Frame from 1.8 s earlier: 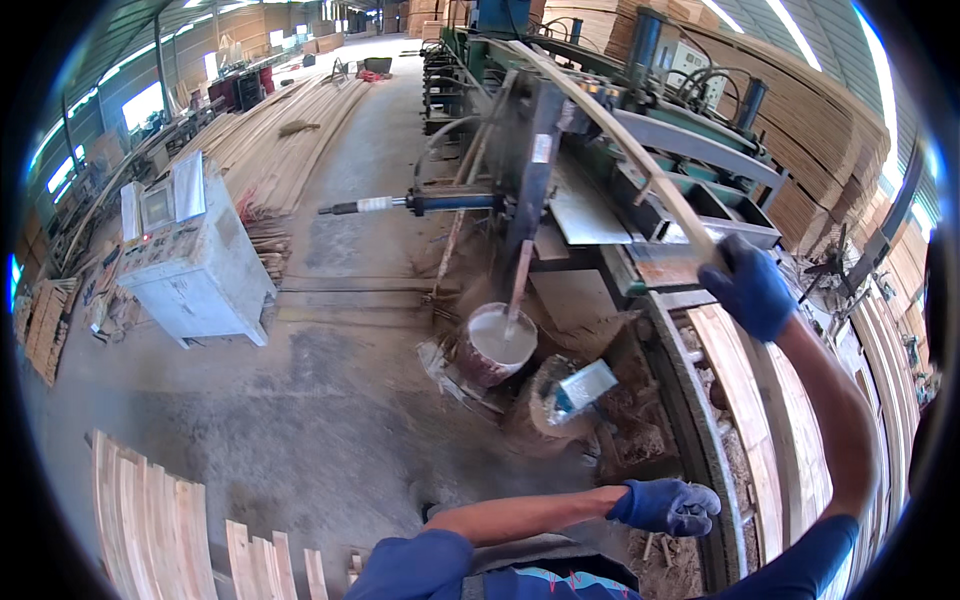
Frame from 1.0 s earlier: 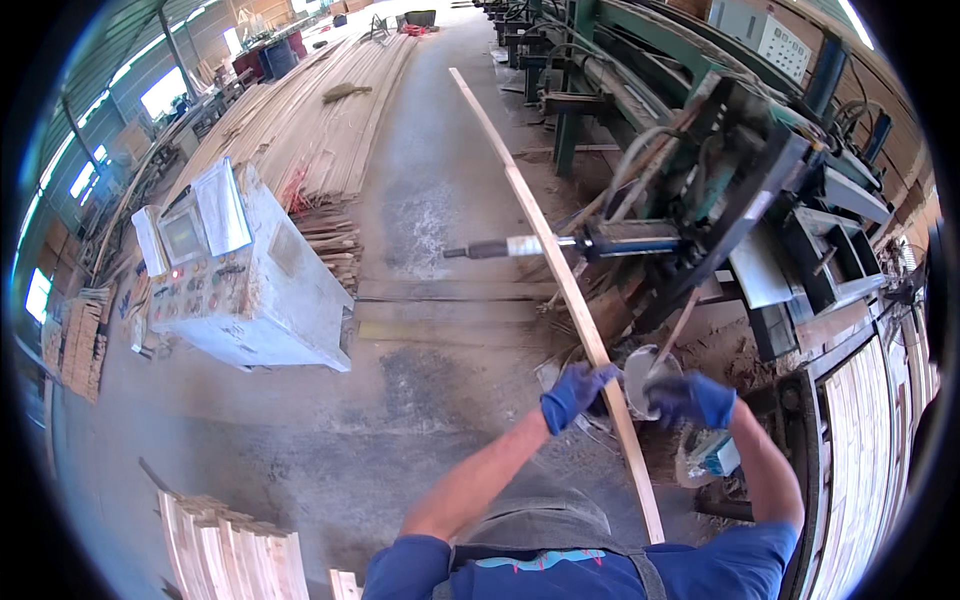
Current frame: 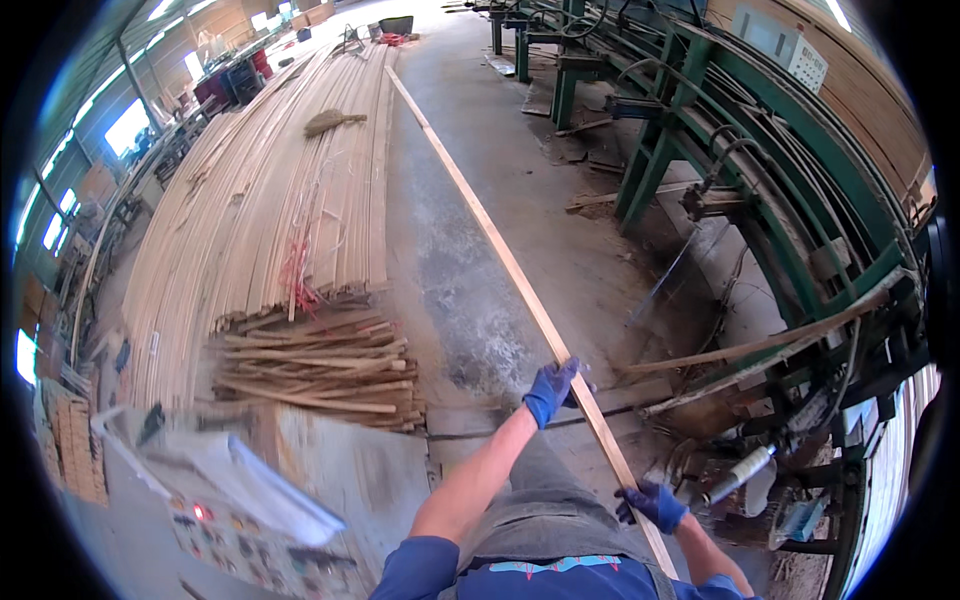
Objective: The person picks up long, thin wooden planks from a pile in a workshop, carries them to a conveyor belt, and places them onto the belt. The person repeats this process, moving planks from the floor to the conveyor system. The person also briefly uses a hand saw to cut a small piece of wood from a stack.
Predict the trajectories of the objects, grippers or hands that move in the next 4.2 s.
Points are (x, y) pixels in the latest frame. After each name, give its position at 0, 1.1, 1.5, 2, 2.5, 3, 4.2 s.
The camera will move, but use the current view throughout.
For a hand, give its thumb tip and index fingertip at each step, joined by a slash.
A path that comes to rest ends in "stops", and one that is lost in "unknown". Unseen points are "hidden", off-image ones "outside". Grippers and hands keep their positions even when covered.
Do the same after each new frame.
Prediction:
long thin wooden strip: (525, 288) (434, 79) (433, 68) (425, 48) (424, 33) (418, 28) (422, 15)
left hand: (575, 361)/(584, 370) (468, 129)/(471, 141) (446, 81)/(449, 86) (432, 55)/(434, 62) (366, 87)/(370, 90) (386, 48)/(388, 51) (389, 35)/(391, 37)
right hand: (627, 491)/(620, 497) (450, 107)/(452, 118) (476, 133)/(477, 141) (452, 86)/(452, 92) (434, 49)/(433, 54) (425, 42)/(424, 45) (423, 22)/(422, 25)

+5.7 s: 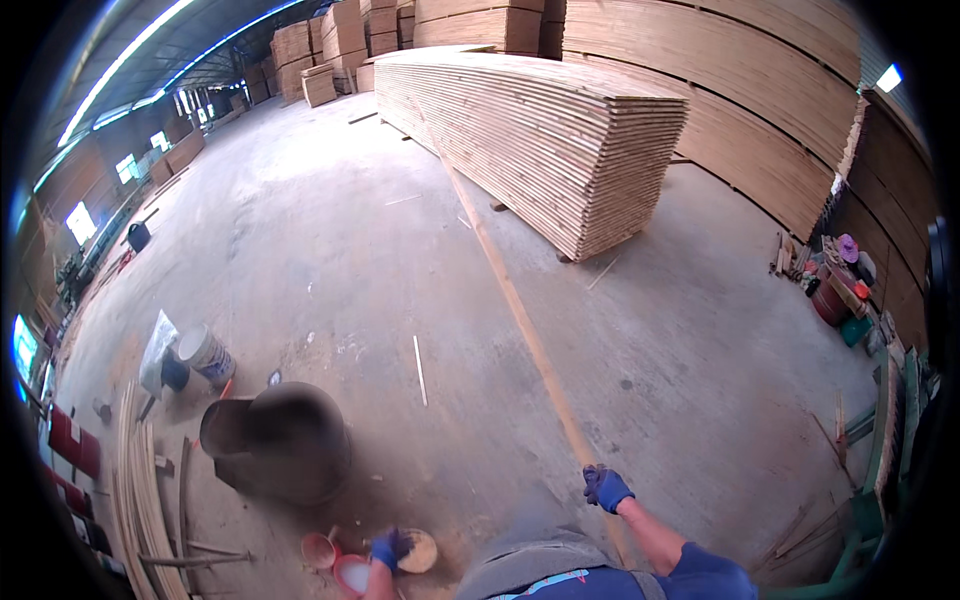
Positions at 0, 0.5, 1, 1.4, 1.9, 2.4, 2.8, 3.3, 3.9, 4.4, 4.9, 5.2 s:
long thin wooden strip: (528, 330) (488, 197) (460, 139) (460, 99) (457, 63) (452, 52) (443, 51) (438, 50) (433, 50) (436, 51) stops
left hand: (400, 529)/(406, 531) (405, 422)/(413, 429) (367, 248)/(371, 254) (379, 232)/(384, 237) (380, 164)/(383, 167) (395, 169)/(398, 172) (383, 144)/(386, 147) (391, 134)/(394, 137) (378, 118)/(380, 121) (395, 114)/(396, 117) (411, 94)/(412, 97) (416, 69)/(418, 71)
right hand: (588, 465)/(590, 479) (523, 273)/(531, 281) (480, 166)/(489, 165) (470, 107)/(481, 105) (458, 62)/(467, 60) (452, 51)/(459, 49) (443, 51)/(449, 49) (437, 50)/(444, 48) (429, 50)/(435, 49) (431, 50)/(435, 50) (433, 60)/(437, 59) (430, 66)/(433, 64)

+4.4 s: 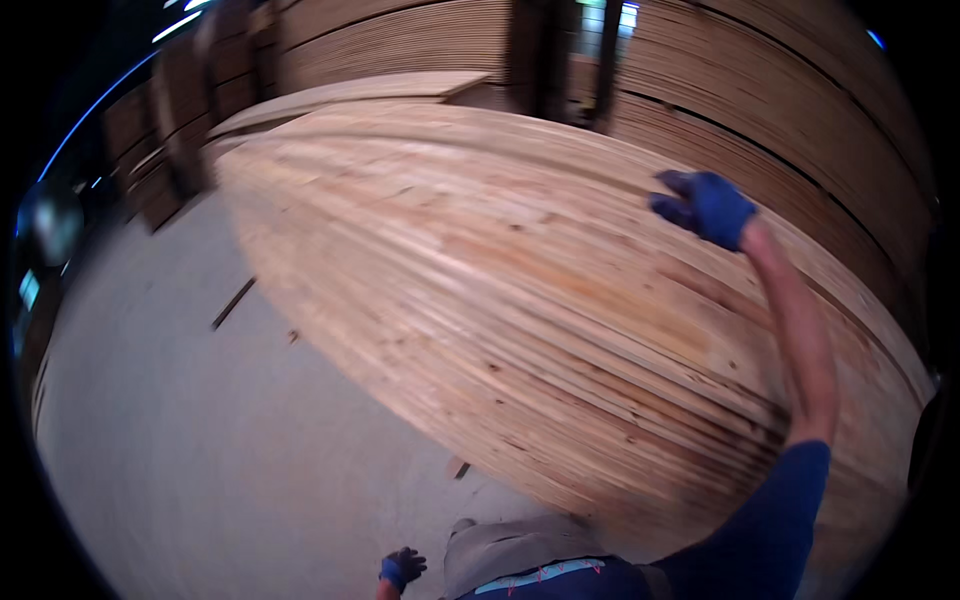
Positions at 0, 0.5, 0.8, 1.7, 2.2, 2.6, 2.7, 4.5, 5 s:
long thin wooden strip: (622, 178) (731, 307) (850, 389) hidden hidden hidden hidden hidden hidden
left hand: (407, 549)/(417, 552) (449, 474)/(456, 479) (700, 527)/(704, 518) (890, 425)/(891, 417) (898, 441)/(897, 435) unknown
right hand: (652, 201)/(660, 187) (667, 301)/(677, 282) (807, 479)/(819, 459) outside unknown

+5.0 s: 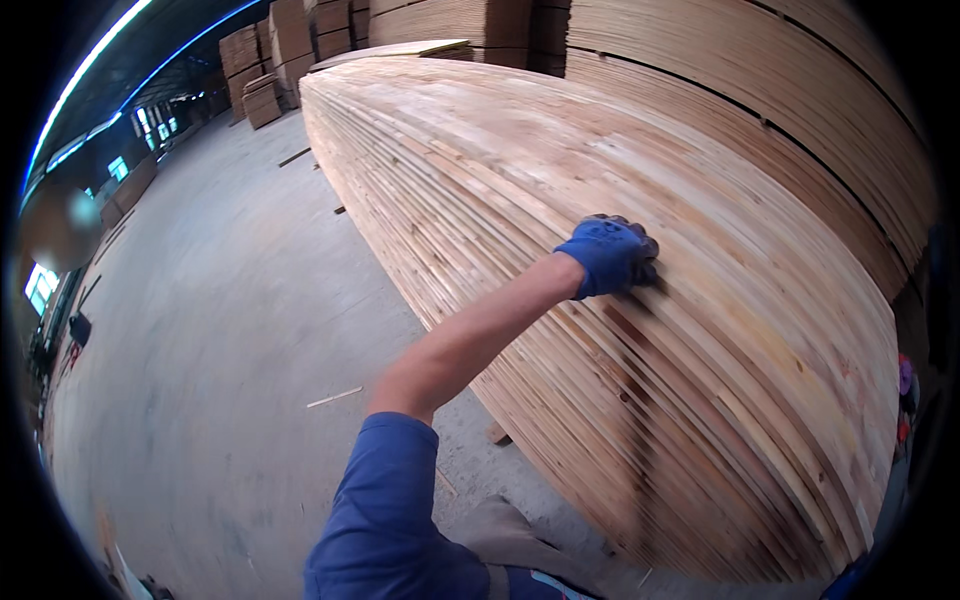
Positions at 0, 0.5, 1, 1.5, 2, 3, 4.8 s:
long thin wooden strip: (540, 210) (498, 187) (490, 100) stops
left hand: (645, 273)/(643, 259) (636, 270)/(635, 231) (362, 304)/(373, 297) (278, 420)/(281, 425) (253, 284)/(258, 288) (240, 205)/(244, 207) (273, 140)/(274, 142)

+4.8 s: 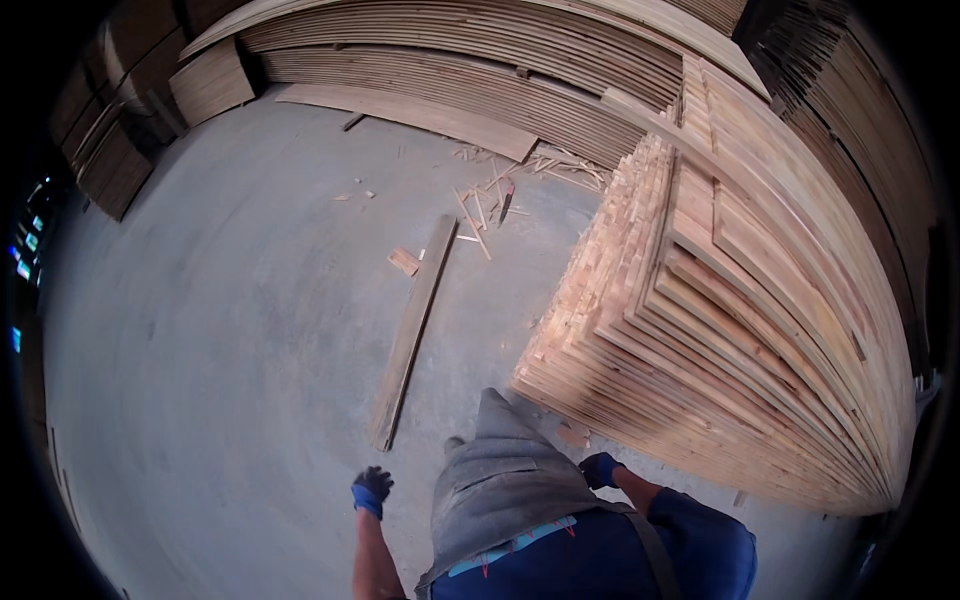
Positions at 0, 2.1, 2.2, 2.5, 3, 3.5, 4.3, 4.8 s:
long thin wooden strip: (802, 247) (802, 247) (802, 247) (802, 247) (802, 247) (802, 247) (802, 247) (800, 208)
hand saw with red handle: (507, 201) (507, 201) (507, 201) (517, 205) (529, 156) (463, 156) (502, 179) (527, 377)
left hand: (368, 464)/(381, 464) (479, 168)/(473, 165) (478, 167)/(471, 165) (475, 158)/(469, 155) (480, 169)/(476, 173) (477, 147)/(478, 158) (499, 163)/(490, 184) (659, 125)/(676, 102)
right hand: (582, 464)/(577, 470) (520, 180)/(526, 180) (518, 181)/(525, 181) (515, 192)/(521, 188) (536, 146)/(543, 149) (501, 154)/(496, 161) (482, 205)/(495, 212) (508, 409)/(499, 407)

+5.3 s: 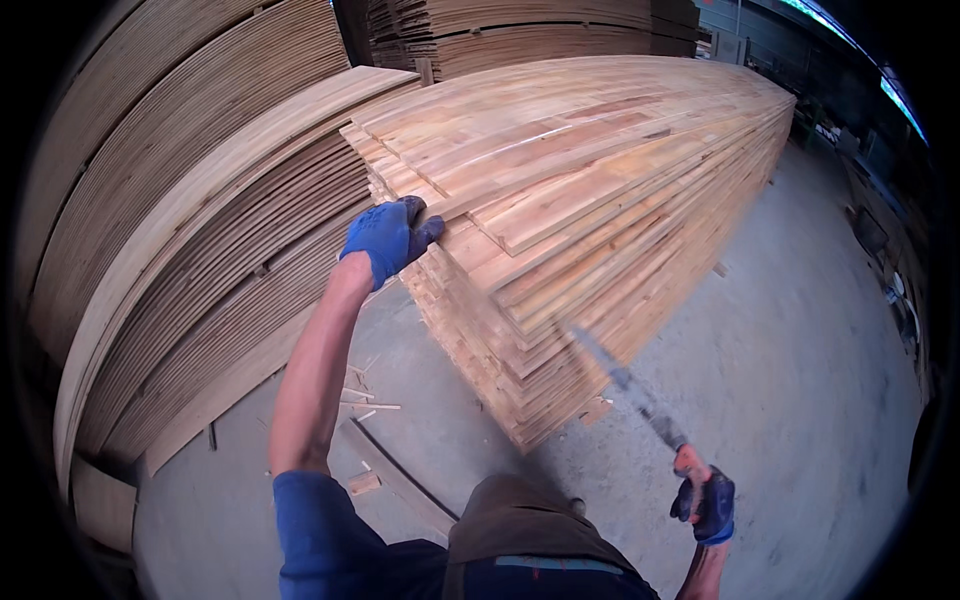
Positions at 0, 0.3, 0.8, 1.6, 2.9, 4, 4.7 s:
long thin wooden strip: (578, 154) (580, 153) (583, 157) (582, 155) (601, 151) stops
hand saw with red handle: (657, 420) (569, 287) (509, 246) (537, 287) (503, 231) (498, 226) (513, 248)
left hand: (439, 226)/(416, 214) (440, 231)/(414, 214) (443, 227)/(422, 232) (442, 229)/(421, 233) (447, 228)/(427, 230) stops
right hand: (713, 479)/(682, 481) (646, 373)/(617, 354) (548, 307)/(538, 298) (577, 348)/(563, 328) (555, 310)/(549, 300) (552, 301)/(547, 307) (571, 321)/(561, 315)

